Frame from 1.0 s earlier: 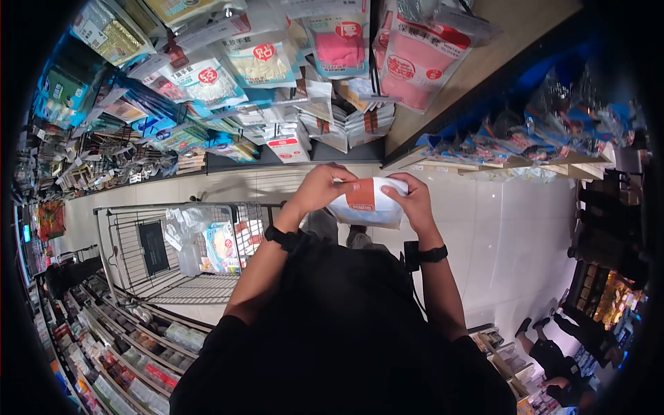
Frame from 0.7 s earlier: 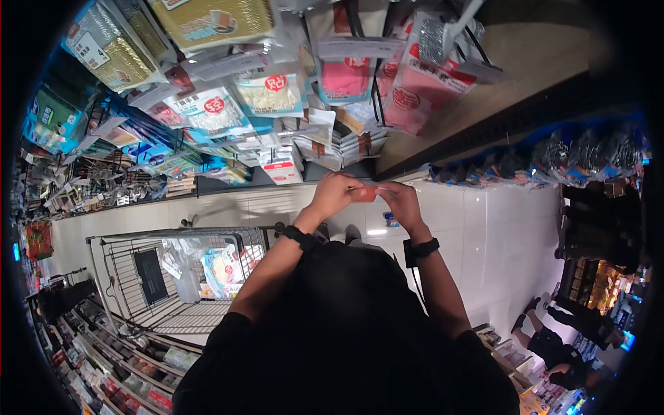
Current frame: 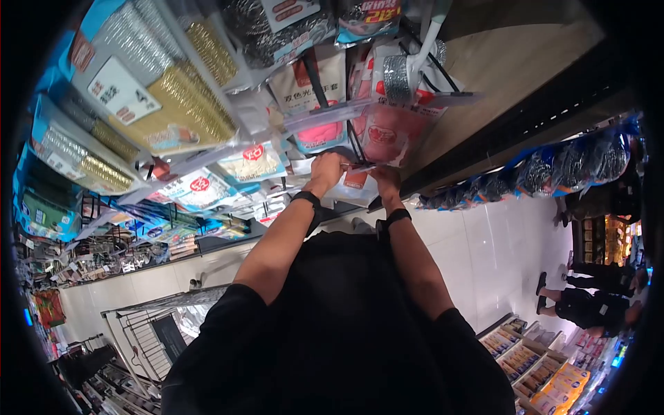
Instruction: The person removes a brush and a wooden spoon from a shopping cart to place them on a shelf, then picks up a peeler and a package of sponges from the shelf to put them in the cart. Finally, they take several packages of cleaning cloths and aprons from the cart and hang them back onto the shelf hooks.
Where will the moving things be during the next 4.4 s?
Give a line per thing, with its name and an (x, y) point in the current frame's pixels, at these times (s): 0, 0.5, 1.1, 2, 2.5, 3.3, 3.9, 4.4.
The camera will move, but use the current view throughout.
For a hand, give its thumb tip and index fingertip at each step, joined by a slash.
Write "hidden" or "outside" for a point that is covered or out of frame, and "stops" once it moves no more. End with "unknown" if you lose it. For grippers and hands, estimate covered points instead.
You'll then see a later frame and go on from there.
left hand: (346, 169)/(349, 166) (348, 160)/(350, 160) (346, 152)/(343, 151) (343, 151)/(342, 153) (336, 146)/(340, 145) (352, 150)/(355, 144) (362, 154)/(364, 151) (361, 157)/(363, 152)
right hand: (368, 171)/(370, 170) (373, 167)/(370, 163) (370, 162)/(370, 157) (372, 164)/(371, 156) (369, 169)/(370, 165) (378, 166)/(379, 155) (395, 162)/(392, 158) (394, 166)/(391, 165)

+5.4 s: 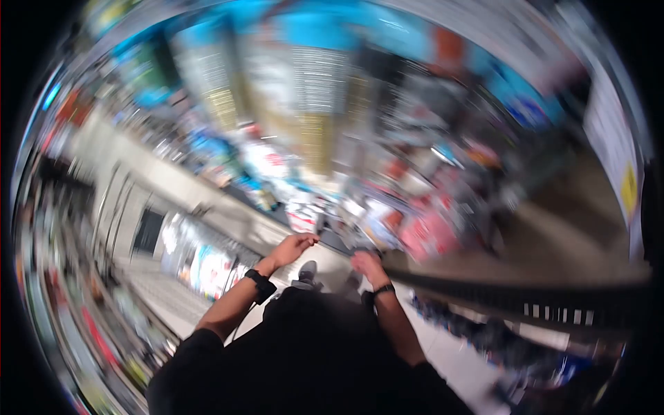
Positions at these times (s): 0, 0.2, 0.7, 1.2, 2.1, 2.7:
metal shopping cart: (176, 247) (176, 247) (156, 278) (214, 275) stops
white and blue packet of cream gloves: (211, 272) (211, 272) (211, 272) (236, 285) (223, 299) (273, 350)
left hand: (311, 244)/(316, 236) (243, 267)/(230, 258) (233, 307)/(227, 301) (214, 286)/(210, 287) (205, 309)/(207, 303) (231, 323)/(240, 315)
right hand: (360, 252)/(355, 254) (353, 262)/(348, 264) (345, 302)/(342, 301) (334, 367)/(334, 366) (283, 366)/(274, 365) (268, 356)/(273, 346)

